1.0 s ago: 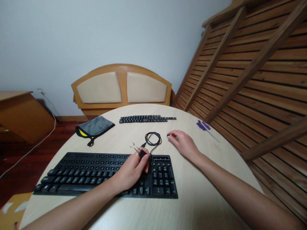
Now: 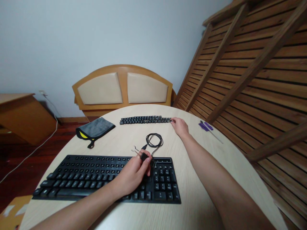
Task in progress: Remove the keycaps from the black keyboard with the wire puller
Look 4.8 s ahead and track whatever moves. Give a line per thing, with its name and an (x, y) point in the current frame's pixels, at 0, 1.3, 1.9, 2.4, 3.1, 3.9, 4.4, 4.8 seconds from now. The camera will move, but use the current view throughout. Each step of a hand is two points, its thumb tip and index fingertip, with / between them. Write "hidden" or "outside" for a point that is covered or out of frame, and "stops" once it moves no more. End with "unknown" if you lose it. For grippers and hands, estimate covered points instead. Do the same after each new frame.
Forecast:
small black keycap: hidden hidden hidden hidden hidden hidden (163, 157) (176, 132)
left hand: (150, 157)/(152, 160) (151, 161)/(154, 163) (154, 165)/(153, 167) (155, 168)/(155, 169) (154, 165)/(154, 169) (154, 166)/(154, 168) (151, 159)/(151, 162) (152, 163)/(153, 164)
right hand: (172, 122)/(171, 120) (164, 200)/(155, 156) (159, 187)/(151, 165) (158, 179)/(156, 174) (158, 175)/(155, 172) (156, 175)/(155, 174) (164, 156)/(162, 155) (177, 132)/(175, 131)

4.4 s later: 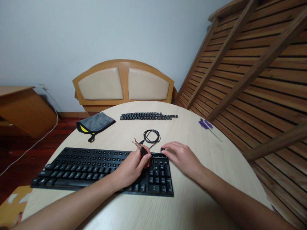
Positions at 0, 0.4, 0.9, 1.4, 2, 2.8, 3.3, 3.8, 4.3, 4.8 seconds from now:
wire keycap puller: (143, 151) (146, 155) (146, 155) (146, 154) (146, 154) (148, 157) (149, 158) (148, 157) (148, 158) (144, 153)
small black keycap: (163, 149) (176, 128) (175, 118) stops
left hand: (150, 153)/(151, 156) (151, 157)/(152, 159) (152, 158)/(153, 159) (152, 157)/(153, 159) (152, 157)/(153, 159) (153, 161)/(154, 160) (155, 164)/(154, 165) (154, 162)/(154, 164) (154, 161)/(155, 162) (152, 157)/(152, 159)
right hand: (163, 151)/(161, 151) (176, 129)/(175, 128) (176, 120)/(174, 118) (175, 119)/(173, 117) (177, 125)/(179, 118) (165, 199)/(155, 152) (165, 202)/(154, 156) (156, 171)/(153, 168) (157, 169)/(157, 169) (157, 168)/(157, 169)

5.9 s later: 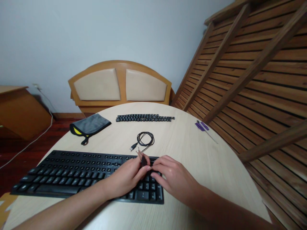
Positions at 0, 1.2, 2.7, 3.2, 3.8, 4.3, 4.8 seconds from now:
wire keycap puller: (143, 160) (138, 155) (141, 158) (142, 158) (145, 160) (145, 160) (139, 155)
small black keycap: hidden (154, 165) (173, 120) stops
left hand: (150, 165)/(150, 168) (145, 156)/(147, 161) (147, 159)/(148, 162) (147, 160)/(149, 163) (151, 163)/(152, 165) (151, 165)/(150, 168) (146, 157)/(148, 164)
right hand: (153, 174)/(150, 172) (155, 167)/(154, 165) (173, 121)/(173, 118) (175, 128)/(178, 121) (158, 207)/(152, 160) (153, 183)/(150, 169) (153, 184)/(151, 171)

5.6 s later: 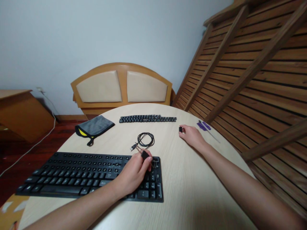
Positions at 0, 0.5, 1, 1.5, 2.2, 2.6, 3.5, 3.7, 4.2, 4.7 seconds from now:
black keyboard: (94, 176) (94, 176) (94, 176) (94, 176) (94, 176) (96, 176) (186, 178) (184, 181) (186, 180) (188, 175)
wire keycap puller: (145, 155) (145, 156) (145, 155) (145, 155) (136, 148) (131, 143) (137, 147) (139, 151) (144, 150) (153, 151)
long black keycap: (181, 130) (180, 121) stops
left hand: (151, 156)/(151, 162) (150, 157)/(151, 162) (150, 156)/(152, 162) (151, 156)/(151, 162) (142, 147)/(144, 149) (137, 142)/(139, 144) (143, 150)/(142, 155) (144, 159)/(143, 161) (138, 180)/(144, 156) (131, 189)/(146, 151)
right hand: (181, 132)/(180, 127) (180, 123)/(181, 118) (179, 122)/(180, 122) (178, 123)/(179, 122) (155, 158)/(155, 153) (149, 206)/(140, 186) (204, 167)/(212, 172) (164, 158)/(165, 149) (141, 149)/(142, 152) (152, 143)/(153, 152)

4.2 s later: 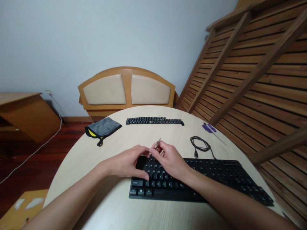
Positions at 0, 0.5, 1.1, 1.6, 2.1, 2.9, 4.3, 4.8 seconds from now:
black keyboard: (196, 180) (196, 176) (197, 173) (195, 170) stops
wire keycap puller: (153, 151) (161, 152) (145, 143) (144, 147) (145, 148) (144, 148) (154, 135) (153, 136)
wide black keycap: hidden hidden hidden hidden hidden hidden (141, 142) (128, 125)
left hand: (149, 179)/(153, 156) (141, 187)/(154, 152) (141, 164)/(145, 152) (142, 163)/(143, 158) (142, 163)/(149, 146) (142, 162)/(143, 159) (139, 143)/(139, 140) (129, 125)/(128, 124)
right hand: (151, 149)/(151, 152) (161, 144)/(161, 153) (140, 143)/(142, 144) (140, 150)/(139, 156) (140, 152)/(136, 152) (140, 154)/(137, 157) (149, 139)/(148, 137) (148, 140)/(148, 139)

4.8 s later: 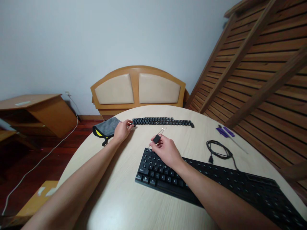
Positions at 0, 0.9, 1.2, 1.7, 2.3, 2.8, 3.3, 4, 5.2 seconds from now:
wire keycap puller: (157, 139) (157, 141) (156, 141) (152, 148) (158, 155) (157, 151) (156, 154) (157, 156) (159, 153)
left hand: (133, 125)/(133, 124) (132, 127)/(132, 125) (132, 126)/(132, 125) (144, 132)/(143, 134) (147, 156)/(151, 153) (146, 157)/(148, 156) (151, 170)/(152, 160) (152, 166)/(152, 162) (152, 167)/(153, 164)
right hand: (151, 143)/(151, 142) (151, 145)/(152, 142) (151, 145)/(151, 143) (147, 153)/(147, 153) (152, 159)/(152, 159) (151, 156)/(150, 155) (150, 158)/(149, 158) (149, 158)/(146, 157) (151, 154)/(151, 159)

